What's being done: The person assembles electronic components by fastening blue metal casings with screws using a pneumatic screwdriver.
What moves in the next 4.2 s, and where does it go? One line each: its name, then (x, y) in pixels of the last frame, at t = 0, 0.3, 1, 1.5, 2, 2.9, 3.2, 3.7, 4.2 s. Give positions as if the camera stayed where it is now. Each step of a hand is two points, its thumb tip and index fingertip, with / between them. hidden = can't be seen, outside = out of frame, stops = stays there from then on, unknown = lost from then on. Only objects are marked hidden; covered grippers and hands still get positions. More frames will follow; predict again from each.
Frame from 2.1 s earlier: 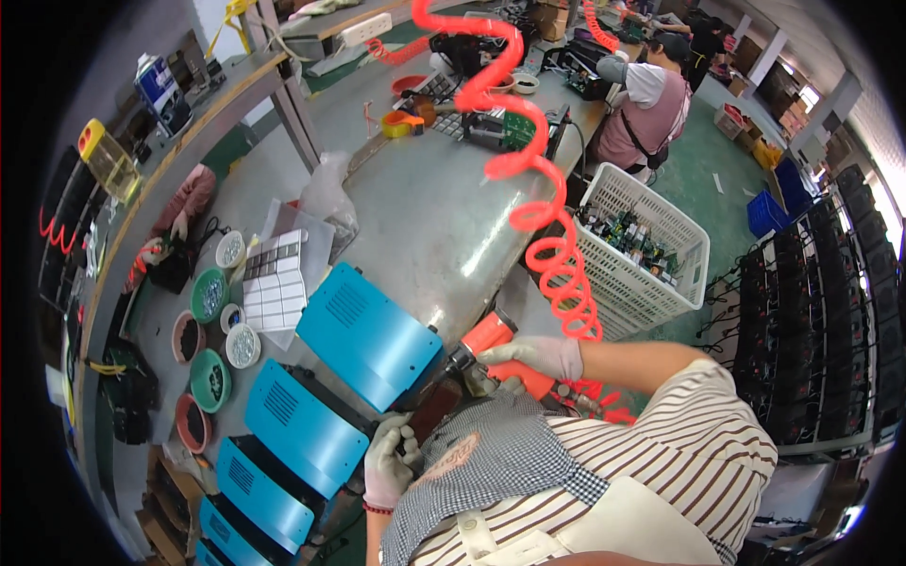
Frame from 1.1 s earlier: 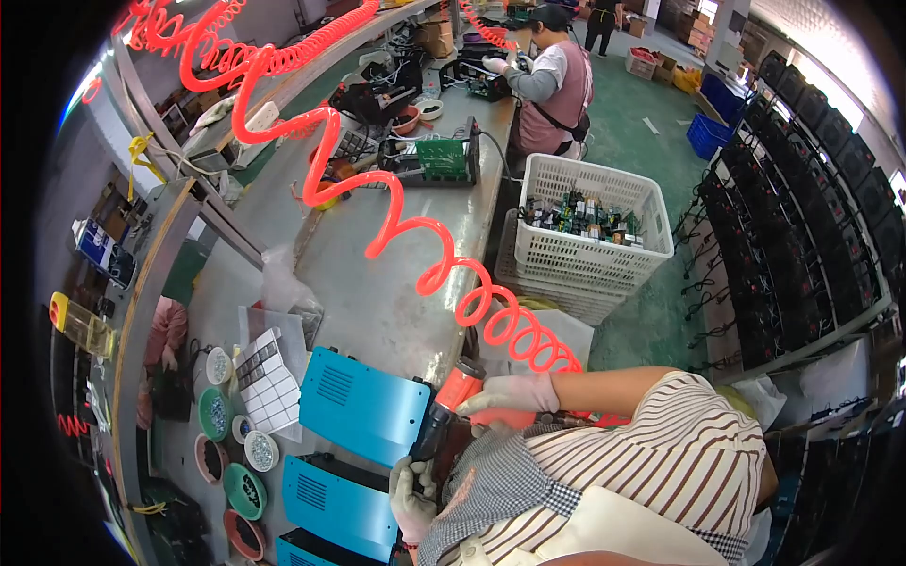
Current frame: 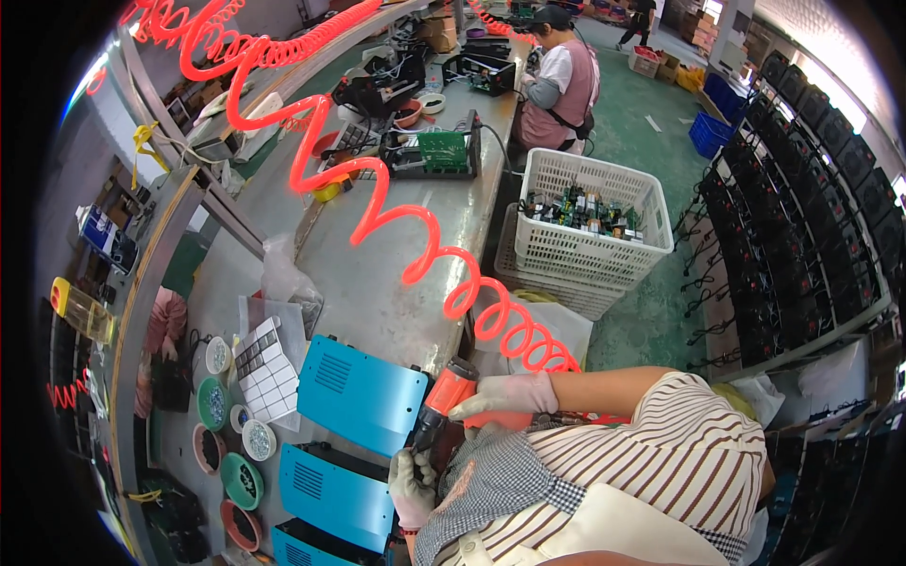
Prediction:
orange pneumatic screwdriver: (452, 392) (451, 392) (453, 388) (459, 388) (456, 384) (334, 305) (326, 297) (329, 306) (332, 307)
left hand: (398, 453)/(413, 455) (401, 453)/(414, 454) (401, 450)/(413, 451) (410, 449)/(421, 448) (408, 440)/(421, 436) (334, 429)/(343, 419) (304, 419)/(312, 416) (304, 413)/(311, 411) (302, 402)/(309, 406)
right hand: (456, 419)/(463, 428) (456, 417)/(468, 430) (463, 415)/(460, 421) (460, 411)/(466, 417) (459, 402)/(467, 407) (340, 324)/(350, 322) (325, 313)/(332, 320) (326, 317)/(334, 328) (329, 319)/(339, 331)

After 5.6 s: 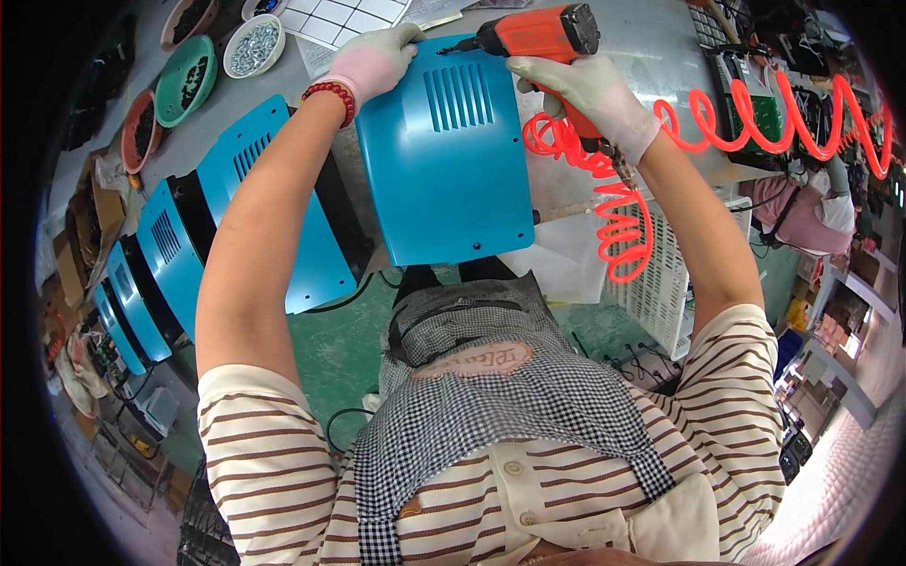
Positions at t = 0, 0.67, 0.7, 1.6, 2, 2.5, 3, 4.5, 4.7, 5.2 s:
orange pneumatic screwdriver: (541, 40) (468, 20) (467, 20) (478, 20) (514, 17) (571, 24) (592, 41) (579, 117) stops
right hand: (513, 68)/(524, 77) (474, 58)/(483, 36) (473, 58)/(482, 35) (491, 74)/(494, 60) (515, 67)/(508, 41) (551, 63)/(569, 65) (581, 91)/(579, 83) (572, 160)/(572, 130) (573, 163)/(575, 136) (573, 163)/(579, 138)

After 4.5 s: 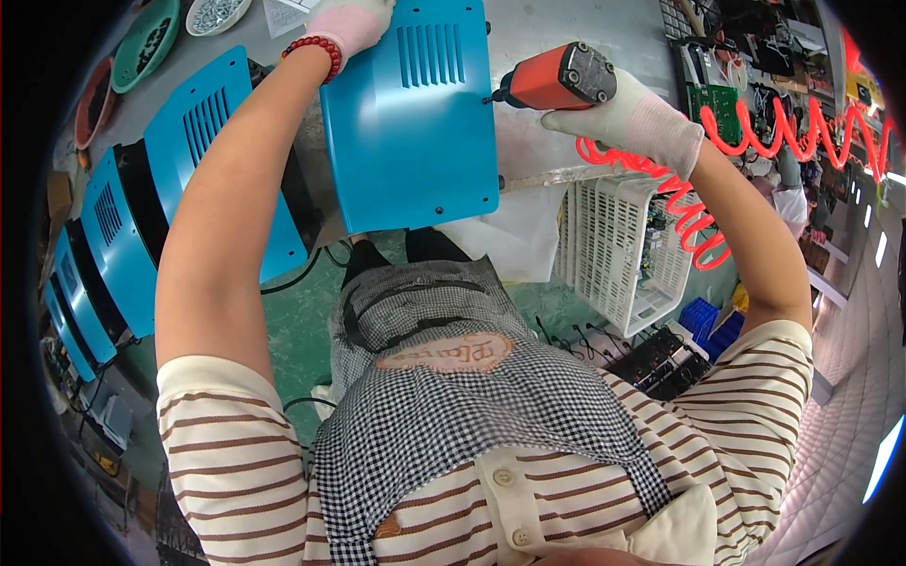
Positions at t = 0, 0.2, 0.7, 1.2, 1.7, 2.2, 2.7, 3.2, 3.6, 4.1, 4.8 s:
orange pneumatic screwdriver: (556, 81) (552, 82) (558, 85) (555, 93) (551, 92) (612, 144) (574, 248) (505, 266) (510, 281) (493, 309) (409, 368)
left hand: outside/(390, 3) (392, 1)/(389, 4) outside/(391, 2) (391, 1)/(389, 3) (389, 0)/(388, 1) (379, 2)/outside (333, 192)/(351, 188) (349, 261)/(372, 259) (351, 255)/(366, 240) (374, 269)/(381, 262) (340, 333)/(342, 339)
right hand: (547, 121)/(546, 95) (548, 125)/(548, 101) (548, 126)/(551, 103) (548, 129)/(556, 107) (546, 129)/(548, 102) (576, 178)/(573, 172) (556, 261)/(536, 251) (484, 296)/(467, 284) (487, 319)/(464, 308) (467, 345)/(453, 328) (391, 398)/(393, 388)

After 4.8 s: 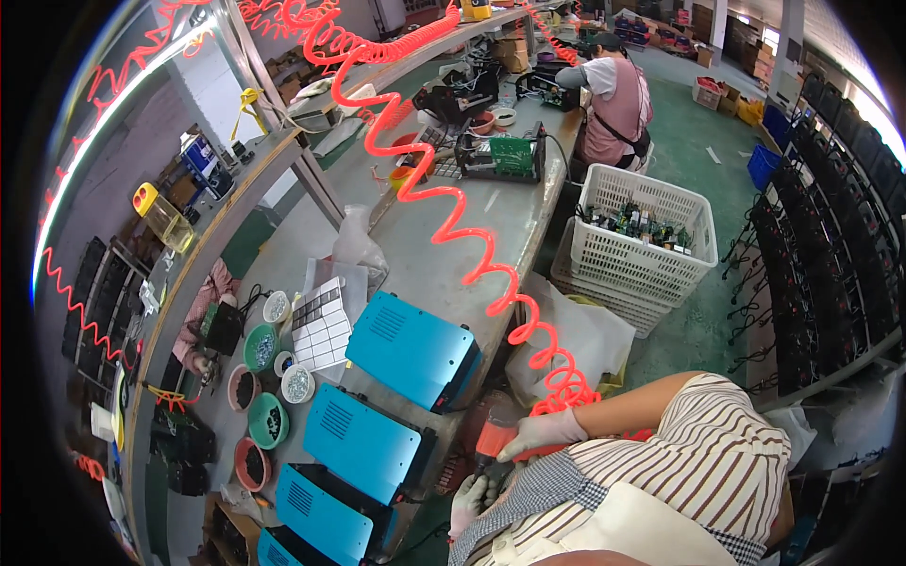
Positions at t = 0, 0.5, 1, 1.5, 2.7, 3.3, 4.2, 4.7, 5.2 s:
orange pneumatic screwdriver: (497, 437) (546, 447) (571, 436) (603, 435) (582, 442) (587, 454) (580, 459) (587, 457) (578, 452)
left hand: (485, 477)/(490, 480) (514, 483)/(517, 484) (533, 485)/(536, 484) (555, 481)/(560, 482) (529, 470)/(532, 473) (530, 478)/(535, 481) (519, 480)/(524, 486) (528, 476)/(532, 486) (520, 475)/(525, 485)
right hand: (496, 459)/(515, 465) (549, 472)/(556, 476) (574, 456)/(579, 469) (601, 455)/(603, 469) (573, 455)/(569, 469) (576, 467)/(571, 481) (569, 474)/(566, 486) (577, 472)/(570, 485) (569, 467)/(564, 481)

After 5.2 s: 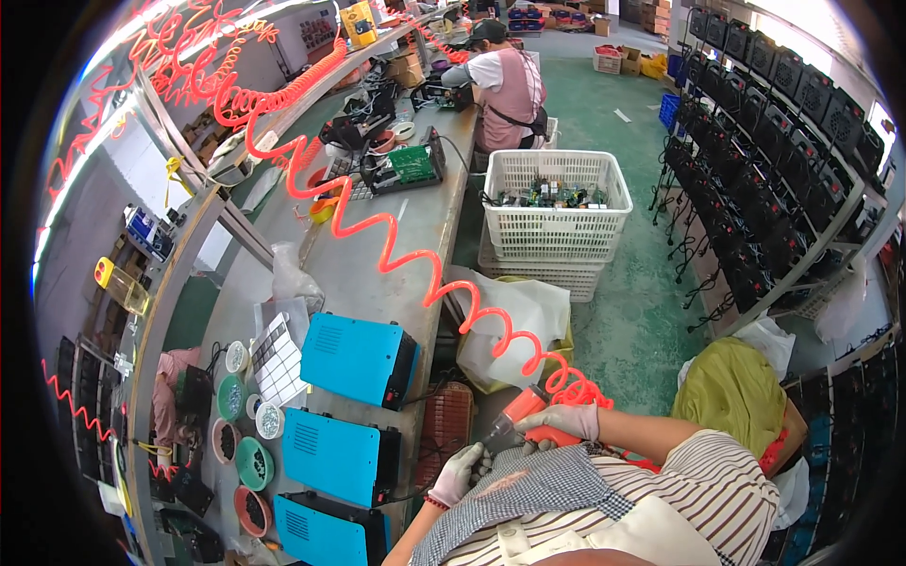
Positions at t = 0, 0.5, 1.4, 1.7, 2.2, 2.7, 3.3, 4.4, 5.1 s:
orange pneumatic screwdriver: (525, 409) (523, 407) (524, 405) (523, 407) (526, 404) (506, 407) (420, 433) (465, 446) (485, 482)
left hand: (479, 445)/(488, 455) (475, 440)/(486, 452) (475, 441)/(487, 452) (475, 442)/(487, 454) (478, 438)/(492, 451) (473, 451)/(491, 461) (426, 491)/(449, 487) (517, 493)/(529, 470) (552, 517)/(559, 500)
right hand: (519, 425)/(523, 440) (518, 422)/(521, 438) (516, 422)/(522, 436) (515, 423)/(521, 437) (521, 420)/(524, 435) (508, 418)/(509, 427) (434, 445)/(444, 445) (487, 443)/(490, 440) (504, 479)/(506, 473)

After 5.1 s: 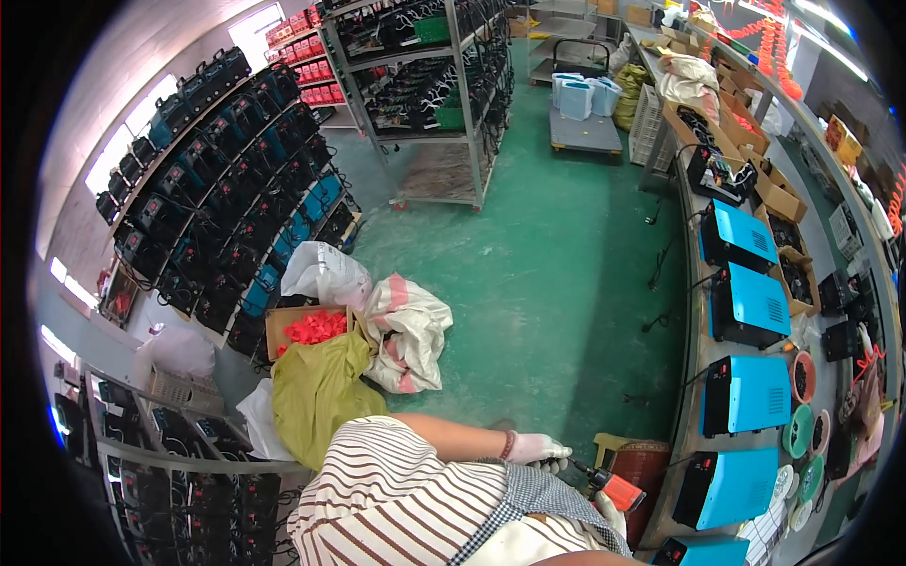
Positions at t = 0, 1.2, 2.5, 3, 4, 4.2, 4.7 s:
orange pneumatic screwdriver: (620, 492) (606, 482) (598, 473) (597, 480) stops
left hand: (571, 452)/(561, 468) (555, 448)/(547, 463) (548, 447)/(545, 456) (548, 450)/(544, 459) (540, 450)/(540, 459) stops
right hand: (604, 496)/(598, 496) (588, 489)/(583, 491) (580, 481)/(581, 476) (577, 488)/(577, 483) stops

